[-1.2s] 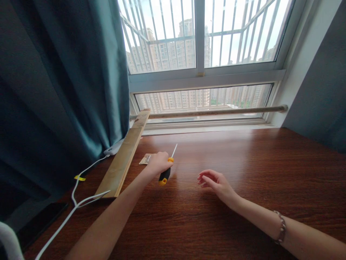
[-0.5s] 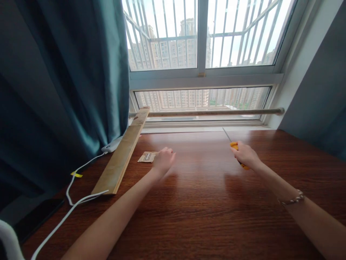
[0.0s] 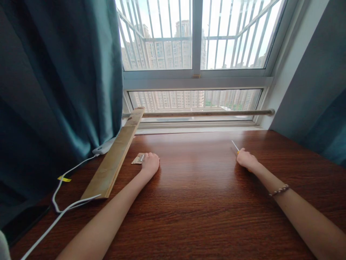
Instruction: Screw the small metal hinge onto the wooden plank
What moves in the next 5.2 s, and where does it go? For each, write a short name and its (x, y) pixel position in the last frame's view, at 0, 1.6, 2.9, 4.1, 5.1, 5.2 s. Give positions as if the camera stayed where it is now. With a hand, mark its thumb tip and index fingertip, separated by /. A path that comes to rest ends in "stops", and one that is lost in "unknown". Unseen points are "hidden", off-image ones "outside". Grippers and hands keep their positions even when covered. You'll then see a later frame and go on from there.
yellow and black screwdriver: (242, 155) (248, 160) stops
black screw: hidden (157, 159) (218, 157) hidden hidden hidden
left hand: (158, 158)/(154, 158) (157, 159)/(157, 159) (221, 160)/(219, 157) unknown

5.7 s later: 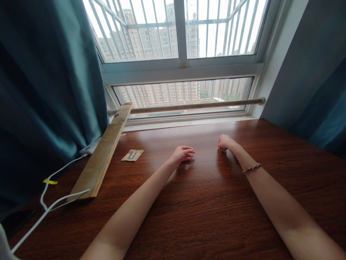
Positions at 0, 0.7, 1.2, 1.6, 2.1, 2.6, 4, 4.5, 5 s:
long wooden plank: (105, 151) (105, 151) (104, 151) (104, 152) (154, 144) (194, 147) (190, 143) stops
small wooden piece: (132, 155) (132, 155) (132, 155) (132, 155) (132, 155) (132, 155) (134, 155) (136, 155) (153, 148)
small metal hinge: (132, 155) (132, 155) (132, 155) (132, 155) (132, 155) (132, 155) (132, 155) (135, 154) (152, 147)
left hand: (196, 150)/(194, 150) (155, 146)/(155, 145) (87, 164)/(86, 169) unknown
right hand: (219, 151)/(219, 149) (188, 152)/(189, 154) (94, 187)/(106, 183) (97, 191)/(103, 183) (167, 186)/(168, 173) (205, 186)/(204, 176) unknown

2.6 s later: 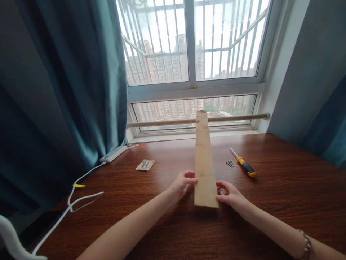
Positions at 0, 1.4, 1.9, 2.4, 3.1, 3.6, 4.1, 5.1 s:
small wooden piece: (145, 165) (147, 165) (149, 165) (166, 159) (176, 149) (184, 141) stops
small metal hinge: (145, 165) (145, 164) (148, 164) (165, 158) (193, 137) (199, 135) (193, 139) (192, 142)
left hand: (200, 181)/(198, 175) (149, 169)/(141, 165) (151, 168)/(143, 161) (168, 164)/(160, 155) unknown

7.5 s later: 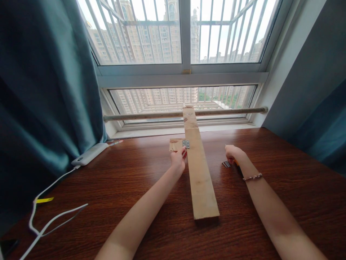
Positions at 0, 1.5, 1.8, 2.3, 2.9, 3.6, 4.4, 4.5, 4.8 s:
yellow and black screwdriver: (238, 168) (238, 168) (238, 168) (238, 168) (238, 168) (238, 168) (239, 163) (239, 163) (226, 125)
black screw: (229, 163) (185, 138) (185, 138) (187, 138) (187, 139) (185, 141) hidden hidden hidden
right hand: (232, 163)/(228, 159) (188, 138)/(185, 139) (188, 138)/(186, 140) (190, 138)/(190, 141) (191, 140)/(190, 143) (187, 142)/(186, 144) (238, 164)/(234, 158) (237, 161)/(232, 156) (226, 128)/(223, 117)

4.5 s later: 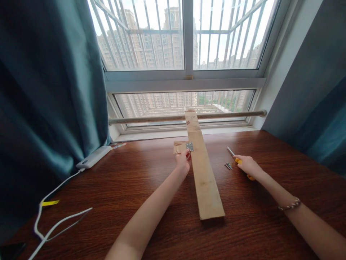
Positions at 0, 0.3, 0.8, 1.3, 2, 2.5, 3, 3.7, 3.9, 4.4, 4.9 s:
yellow and black screwdriver: (242, 164) (232, 127) (212, 121) (208, 123) (206, 125) (207, 126) (209, 124) (222, 120) (251, 118) (245, 158) (244, 160)
right hand: (239, 162)/(235, 157) (230, 130)/(226, 120) (206, 121)/(208, 129) (203, 123)/(205, 130) (200, 128)/(203, 123) (200, 129)/(205, 129) (203, 131)/(205, 125) (215, 118)/(218, 122) (251, 110)/(247, 115) (233, 152)/(236, 148) (234, 156)/(237, 151)

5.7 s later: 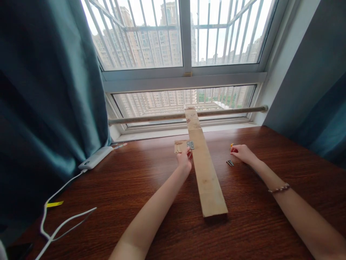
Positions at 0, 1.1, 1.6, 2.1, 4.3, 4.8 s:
yellow and black screwdriver: (238, 153) (238, 153) (238, 153) (238, 153) hidden (213, 123)
black screw: (232, 162) (230, 157) (197, 142) (190, 142) hidden hidden
right hand: (231, 153)/(231, 154) (232, 155)/(230, 155) (199, 139)/(197, 139) (192, 141)/(190, 142) unknown

